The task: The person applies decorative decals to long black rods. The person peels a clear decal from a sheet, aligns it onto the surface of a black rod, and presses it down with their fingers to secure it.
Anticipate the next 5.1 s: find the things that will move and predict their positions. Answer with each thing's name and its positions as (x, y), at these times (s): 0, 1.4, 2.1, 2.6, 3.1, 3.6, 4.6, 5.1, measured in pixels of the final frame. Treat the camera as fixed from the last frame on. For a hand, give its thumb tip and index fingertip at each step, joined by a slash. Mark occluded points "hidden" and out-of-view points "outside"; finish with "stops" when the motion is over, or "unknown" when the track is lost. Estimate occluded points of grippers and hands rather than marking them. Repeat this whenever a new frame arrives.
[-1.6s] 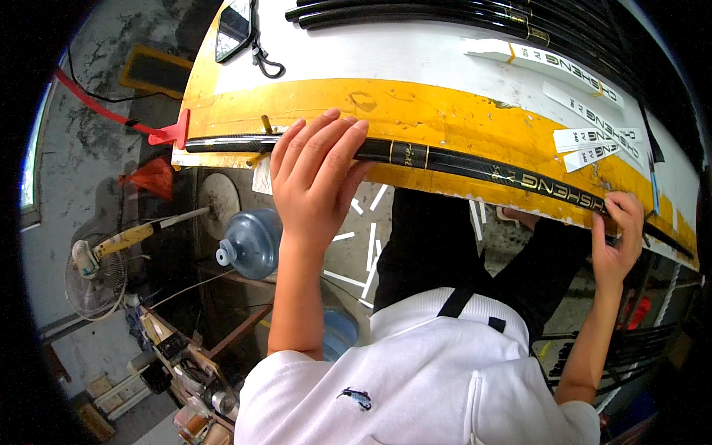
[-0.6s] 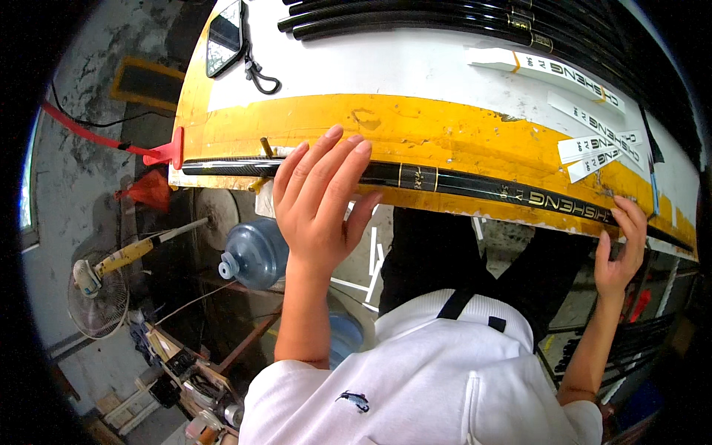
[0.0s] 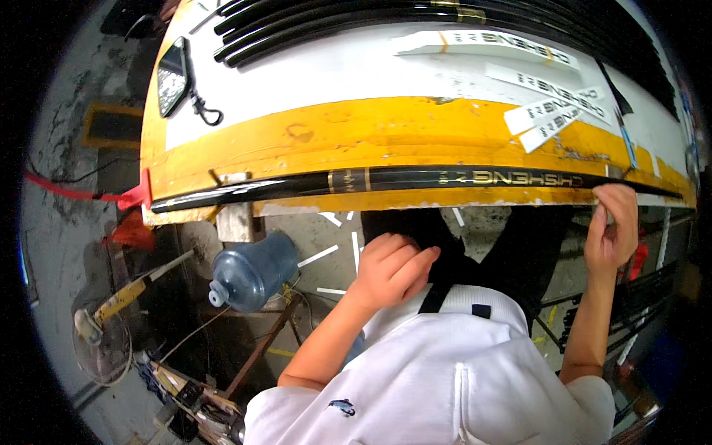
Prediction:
clear decal with gold lettering: hidden (552, 116) (481, 321) (474, 330) (456, 345) (439, 346) (491, 313) (493, 325)
left hand: (425, 260)/(432, 251) (431, 235)/(439, 229) (521, 349)/(542, 243) (549, 322)/(564, 248) (532, 330)/(554, 251) (523, 329)/(551, 252) (458, 298)/(471, 282) (355, 289)/(364, 272)
right hand: (603, 199)/(602, 190) (586, 113)/(594, 107) (545, 317)/(540, 305) (549, 307)/(561, 291) (544, 310)/(557, 300) (535, 307)/(549, 305) (573, 310)/(560, 305) (615, 303)/(592, 307)

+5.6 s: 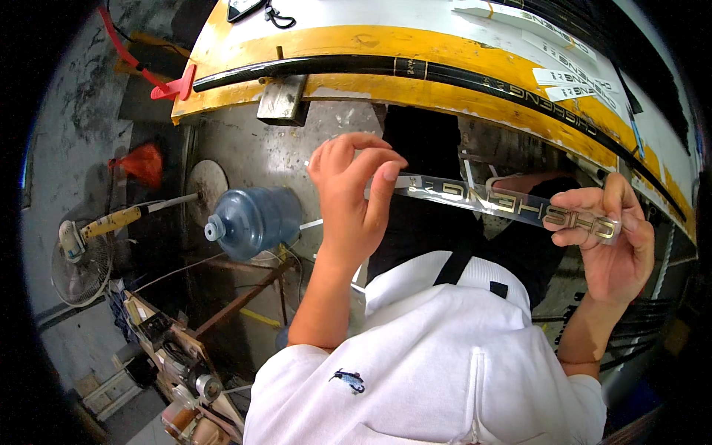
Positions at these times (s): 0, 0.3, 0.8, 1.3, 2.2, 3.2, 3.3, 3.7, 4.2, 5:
clear decal with gold lettering: (501, 201) (490, 196) (472, 190) (550, 128) (531, 117) (529, 117) (528, 117) (525, 117) (524, 118) (526, 112)
left hand: (395, 164)/(394, 163) (383, 182)/(375, 189) (337, 180)/(329, 175) (467, 97)/(448, 103) (459, 90)/(449, 96) (462, 87)/(450, 95) (460, 86)/(449, 94) (454, 89)/(443, 96) (452, 95)/(438, 98) (448, 90)/(437, 96)
right hand: (631, 204)/(610, 216) (620, 185)/(605, 200) (550, 203)/(569, 190) (631, 165)/(634, 168) (603, 145)/(618, 137) (601, 148)/(617, 139) (600, 149)/(616, 140) (598, 152)/(615, 140) (595, 154)/(612, 140) (592, 148)/(612, 133)

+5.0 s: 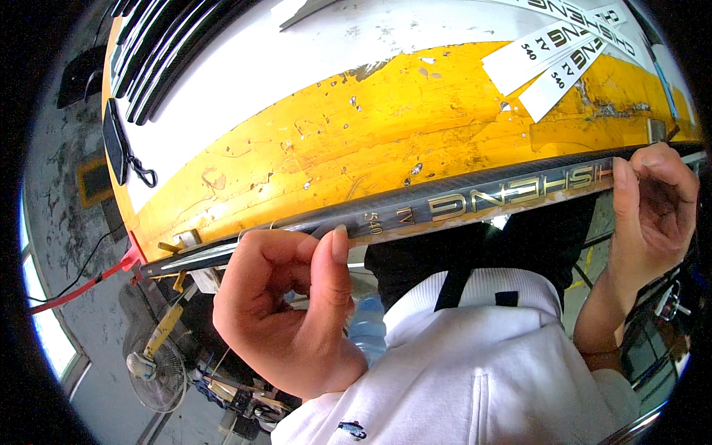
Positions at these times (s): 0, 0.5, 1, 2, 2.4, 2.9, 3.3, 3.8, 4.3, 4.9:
left hand: (334, 228)/(320, 260) (328, 226)/(317, 260) (324, 227)/(314, 260) (327, 226)/(315, 265) (312, 226)/(288, 240) (383, 244)/(366, 206) (414, 249)/(405, 202) (452, 247)/(400, 198) (487, 246)/(444, 185) (487, 250)/(425, 186)
right hand: (613, 167)/(650, 153) (613, 172)/(645, 154) (612, 174)/(644, 155) (619, 169)/(640, 157) (619, 165)/(639, 157) (621, 160)/(639, 154) (623, 166)/(640, 159) (613, 170)/(641, 155) (608, 167)/(641, 151) (619, 206)/(653, 200)

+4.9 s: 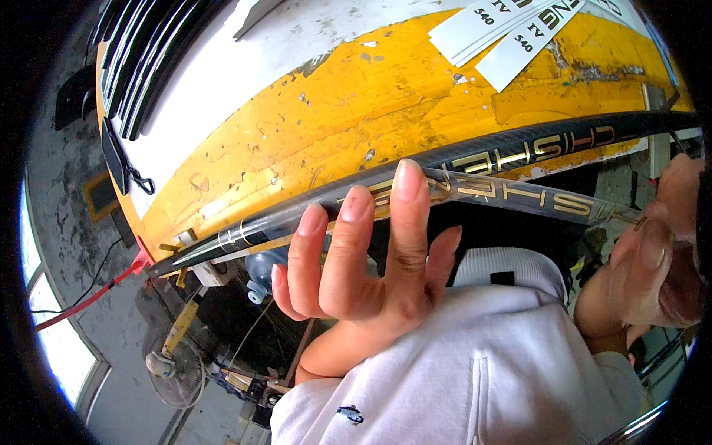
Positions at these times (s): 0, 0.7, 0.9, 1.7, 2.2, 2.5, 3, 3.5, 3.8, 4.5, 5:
clear decal with gold lettering: (456, 186) (449, 176) (448, 174) (447, 176) (447, 176) (451, 179) (448, 173) (471, 176) (452, 175) (524, 170) (659, 218)
left hand: (462, 233)/(380, 170) (449, 223)/(414, 185) (454, 222)/(408, 178) (430, 232)/(382, 194) (406, 217)/(417, 184) (420, 215)/(424, 187) (424, 215)/(433, 187) (433, 217)/(413, 169) (410, 210)/(387, 168) (473, 177)/(518, 86) (650, 228)/(686, 149)
right hand: (613, 180)/(652, 174) (609, 141)/(641, 130) (611, 141)/(642, 129) (614, 142)/(644, 129) (615, 142)/(643, 129) (618, 153)/(646, 145) (615, 143)/(644, 127) (619, 181)/(652, 173) (617, 191)/(648, 185) (653, 195)/(690, 170) unknown

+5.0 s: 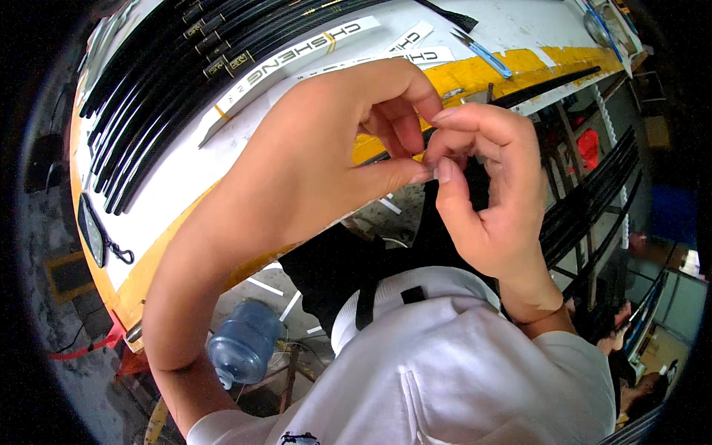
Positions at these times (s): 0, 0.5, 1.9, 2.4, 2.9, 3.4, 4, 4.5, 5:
clear decal with gold lettering: (428, 169) (432, 155) (336, 192) (345, 196) (347, 197) (343, 198) (342, 199) (339, 199) (382, 192)
blue-handled snips: (487, 57) (487, 57) (451, 244) (375, 242) (371, 226) (371, 220) (369, 225) (370, 220) (368, 217)
left hand: (421, 178)/(426, 123) (413, 168)/(423, 133) (411, 126)/(413, 120) (425, 139)/(428, 129) (423, 127)/(426, 118) (407, 123)/(413, 112) (397, 118)/(404, 108) (387, 112)/(397, 103) (387, 109)/(399, 97)
right hand: (450, 164)/(446, 112) (488, 126)/(501, 80) (427, 245)/(430, 239) (352, 264)/(362, 249) (341, 248)/(353, 234) (339, 242)/(350, 224) (335, 246)/(350, 219) (337, 244)/(350, 219) (335, 238)/(349, 220)

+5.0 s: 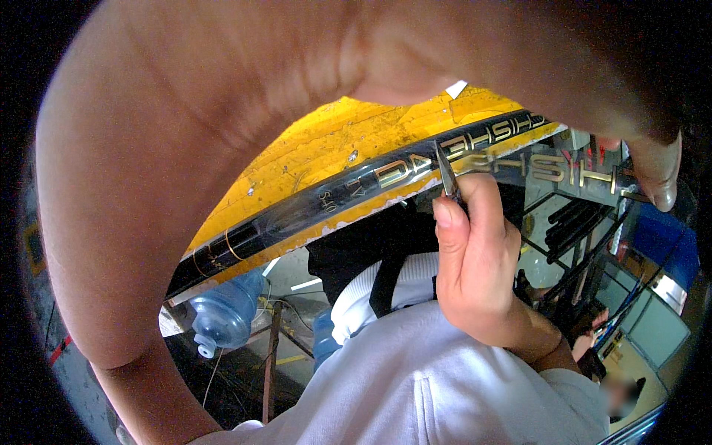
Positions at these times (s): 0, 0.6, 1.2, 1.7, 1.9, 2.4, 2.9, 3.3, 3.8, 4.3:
clear decal with gold lettering: (540, 170) (600, 93) (688, 155) (601, 233) (577, 223) (576, 162) (562, 157) (562, 153) (556, 147) (573, 147)
blue-handled snips: (449, 184) (602, 121) (594, 81) (585, 54) stops
left hand: (597, 87)/(593, 76) (624, 65)/(611, 53) unknown
right hand: (423, 207)/(444, 186) (597, 118)/(607, 113) unknown

